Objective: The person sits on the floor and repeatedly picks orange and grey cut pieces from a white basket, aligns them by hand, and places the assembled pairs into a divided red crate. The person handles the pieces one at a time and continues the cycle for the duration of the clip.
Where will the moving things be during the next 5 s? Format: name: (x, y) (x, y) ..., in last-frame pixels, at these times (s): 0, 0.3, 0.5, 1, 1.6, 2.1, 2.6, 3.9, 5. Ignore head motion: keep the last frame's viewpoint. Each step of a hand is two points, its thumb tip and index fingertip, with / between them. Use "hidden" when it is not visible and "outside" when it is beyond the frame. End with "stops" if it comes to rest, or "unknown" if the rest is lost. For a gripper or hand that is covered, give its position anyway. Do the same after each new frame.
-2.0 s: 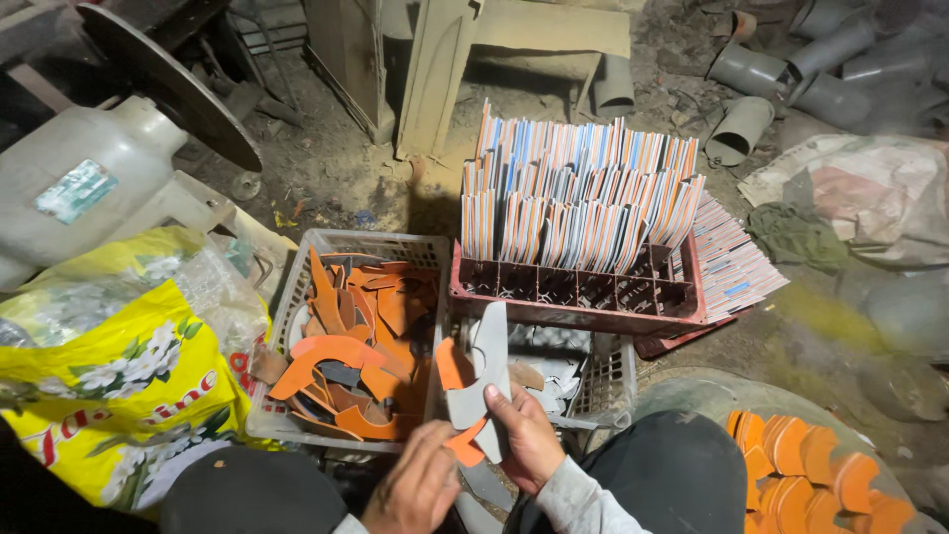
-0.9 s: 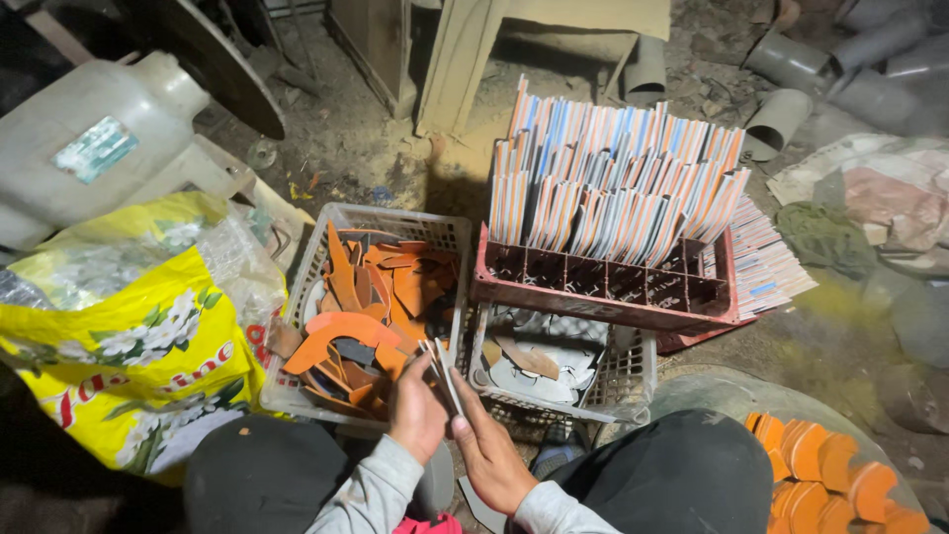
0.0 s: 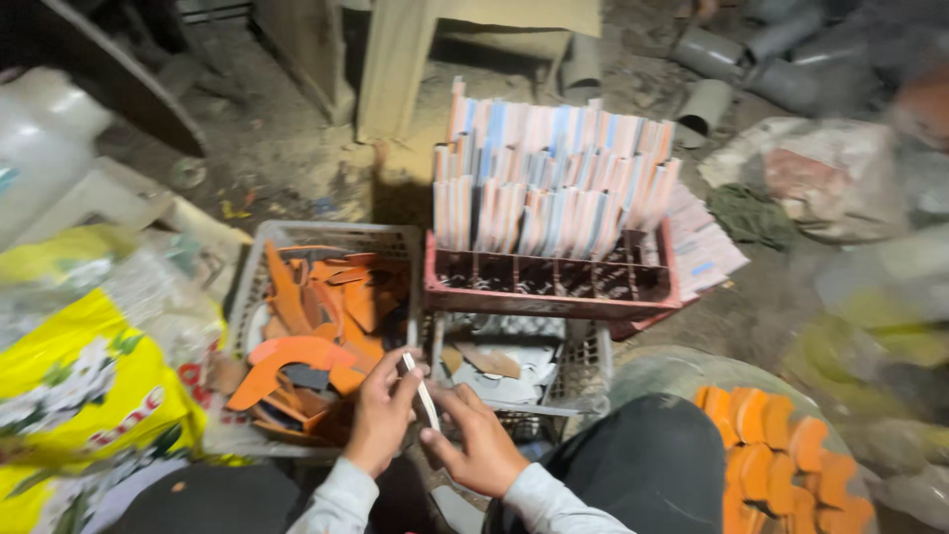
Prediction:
stack of grey and orange curved pieces: (421, 392) (493, 368) (669, 264) (620, 229) stops
stack of grey curved pieces: hidden hidden hidden hidden hidden hidden hidden (473, 396) (420, 400)
left hand: (417, 372)/(419, 354) (461, 394)/(447, 355) (449, 387)/(443, 365) (467, 417)/(461, 403) (465, 445)/(459, 422) (462, 458)/(455, 439) (458, 454)/(451, 434) (458, 375)/(466, 373) (387, 376)/(397, 368)
right hand: (430, 434)/(428, 385) (497, 388)/(501, 378) (674, 264)/(688, 263) (615, 239)/(621, 236) (541, 379)/(533, 377) (507, 337)/(507, 322) (528, 350)/(529, 356) (517, 392)/(513, 378) (432, 413)/(432, 383)

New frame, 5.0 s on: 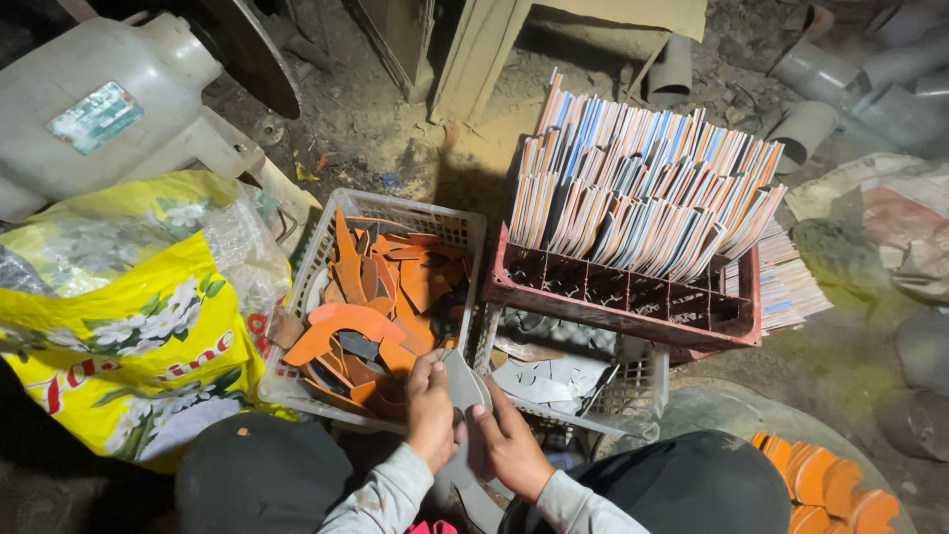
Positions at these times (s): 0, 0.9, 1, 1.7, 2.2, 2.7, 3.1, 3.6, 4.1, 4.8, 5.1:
stack of grey curved pieces: (466, 392) (446, 470) (450, 459) (504, 344) (518, 348) (474, 374) (458, 372) (452, 383) (457, 383) (758, 306) (773, 262)
dark grey curved piece: hidden hidden hidden (463, 347) (482, 361) (462, 369) hidden hidden hidden hidden hidden
left hand: (437, 362)/(447, 356) (446, 321)/(431, 324) (446, 322)/(431, 324) (484, 405)/(467, 387) (461, 373)/(449, 354) (439, 350)/(441, 339) (446, 349)/(458, 345) (423, 334)/(437, 315) (436, 346)/(445, 322) (488, 380)/(483, 354) (502, 400)/(502, 379)
right hand: (477, 408)/(480, 377) (453, 475)/(439, 458) (462, 470)/(460, 454) (519, 364)/(497, 359) (507, 385)/(503, 357) (512, 375)/(492, 359) (477, 408)/(468, 368) (461, 436)/(458, 371) (469, 451)/(463, 375) (773, 310)/(789, 312) (778, 263)/(794, 267)

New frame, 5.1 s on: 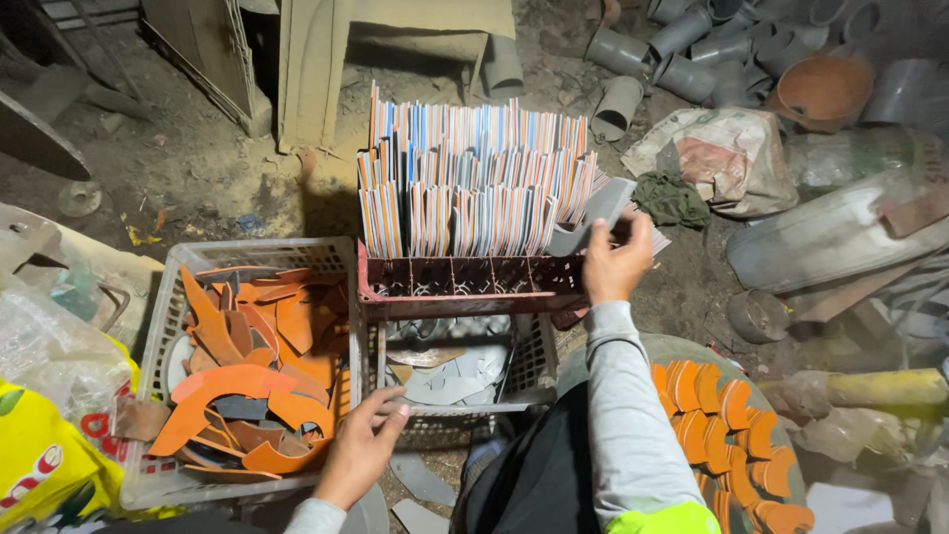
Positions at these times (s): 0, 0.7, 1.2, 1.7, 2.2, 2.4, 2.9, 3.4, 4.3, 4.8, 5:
stack of grey curved pieces: (596, 217) (549, 225) (551, 224) (551, 224) (551, 224) (551, 224) (551, 224) (551, 224) (551, 224) hidden hidden
stack of grey and beige curved pieces: hidden hidden hidden hidden hidden hidden (462, 363) (435, 368) (347, 414) (351, 433) (345, 443)
left hand: (403, 411)/(401, 391) (414, 440)/(410, 415) (411, 448)/(401, 423) (408, 454)/(400, 426) (406, 459)/(399, 433) (409, 455)/(399, 427) (404, 442)/(395, 414) (384, 386)/(388, 372) (316, 376)/(348, 374) (314, 390)/(335, 379) (320, 401)/(332, 397)
right hand: (600, 217)/(613, 216) (556, 234)/(560, 229) (484, 379)/(483, 374) (466, 347)/(463, 338) (466, 336)/(461, 327) (467, 333)/(465, 324) (482, 346)/(482, 343) (454, 400)/(444, 387) (365, 467)/(356, 414) (368, 481)/(350, 433) (360, 487)/(341, 442)

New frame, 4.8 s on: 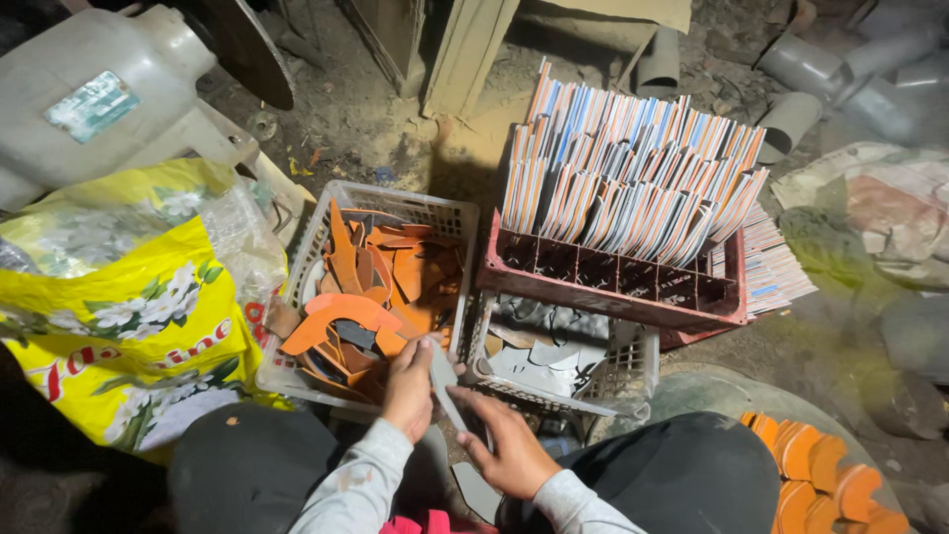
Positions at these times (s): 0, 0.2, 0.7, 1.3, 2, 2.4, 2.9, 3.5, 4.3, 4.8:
stack of grey and beige curved pieces: (449, 389) (441, 395) (433, 432) (474, 365) (492, 348) (470, 348) (453, 368) (488, 361) (764, 238) (729, 220)
orange curved piece: hidden hidden (400, 277) (414, 273) (476, 387) (473, 341) (449, 370) hidden hidden hidden
left hand: (423, 340)/(441, 335) (423, 351)/(433, 351) (416, 293)/(418, 276) (403, 281)/(403, 272) (422, 333)/(423, 321) (450, 339)/(435, 308) (426, 323)/(438, 308) (498, 365)/(491, 333) (490, 375)/(490, 364) (498, 384)/(496, 369)
right hand: (460, 437)/(453, 388) (452, 440)/(444, 393) (455, 474)/(439, 433) (506, 382)/(493, 378) (548, 341)/(541, 337) (492, 368)/(473, 355) (466, 413)/(459, 360) (498, 398)/(508, 381) (754, 252)/(779, 249) (696, 248)/(715, 233)

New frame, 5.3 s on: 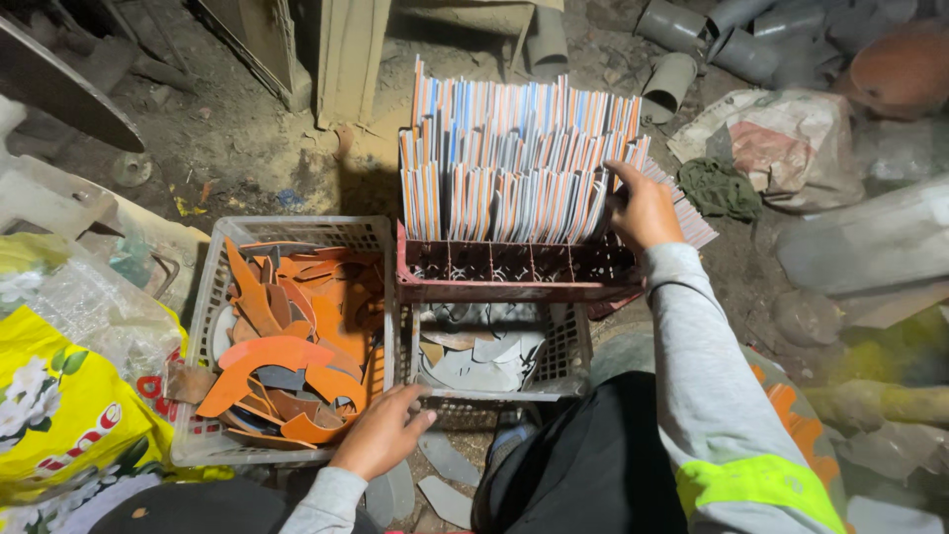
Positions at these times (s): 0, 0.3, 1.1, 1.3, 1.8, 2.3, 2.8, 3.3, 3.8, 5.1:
stack of light grey curved pieces: hidden hidden hidden hidden hidden (486, 355) (473, 357) (459, 341) (430, 349) (371, 424)
left hand: (433, 415)/(427, 390) (436, 409)/(428, 387) (418, 403)/(408, 380) (412, 404)/(405, 381) (415, 409)/(407, 388) (414, 405)/(405, 379) (419, 395)/(411, 372) (446, 363)/(438, 351) (412, 348)/(411, 345) (324, 337)/(320, 332)
right hand: (611, 200)/(610, 163) (615, 210)/(611, 158) (512, 335)/(526, 331) (475, 325)/(495, 334) (466, 310)/(480, 308) (498, 331)/(507, 317) (511, 346)/(504, 314) (496, 352)/(508, 328) (477, 364)/(479, 314) (399, 452)/(378, 416)

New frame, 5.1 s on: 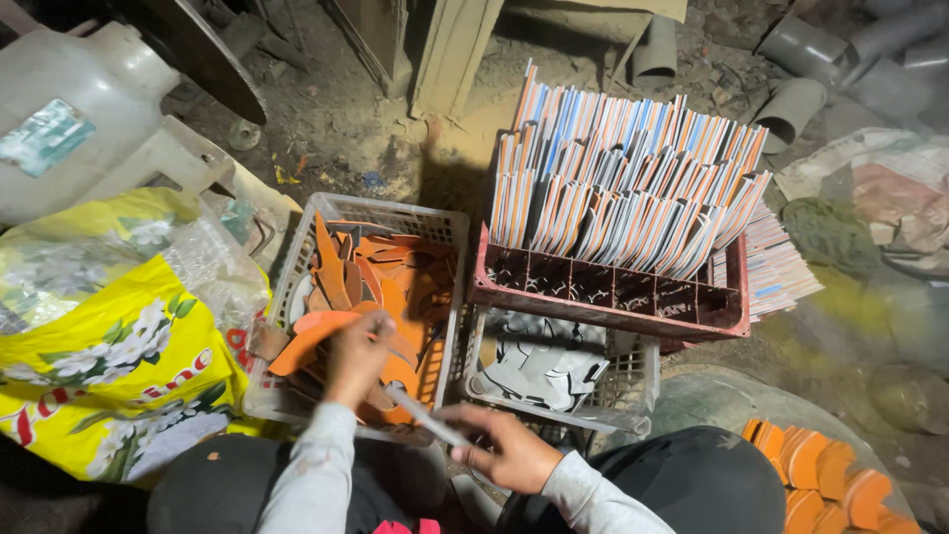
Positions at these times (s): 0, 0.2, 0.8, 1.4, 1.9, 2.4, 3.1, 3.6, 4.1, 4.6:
stack of light grey curved pieces: (427, 420) (425, 455) (470, 435) (474, 409) (487, 333) (475, 343) (450, 355) (425, 379) (433, 388) (435, 381)
orange curved piece: hidden hidden hidden (424, 281) (404, 306) (463, 406) (457, 386) (416, 385) (430, 390) (433, 383)
left hand: (392, 323)/(388, 317) (399, 290)/(397, 283) (410, 293)/(419, 272) (419, 290)/(422, 271) (390, 352)/(383, 333) (428, 352)/(421, 335) (435, 352)/(425, 341) (388, 336)/(402, 320) (408, 338)/(417, 316) (428, 353)/(430, 320)
right hand: (450, 454)/(434, 413) (456, 495)/(432, 455) (499, 442)/(503, 445) (512, 409)/(513, 424) (518, 356)/(493, 344) (495, 373)/(493, 371) (469, 388)/(468, 350) (444, 427)/(434, 379) (444, 447)/(441, 390) (451, 440)/(445, 393)

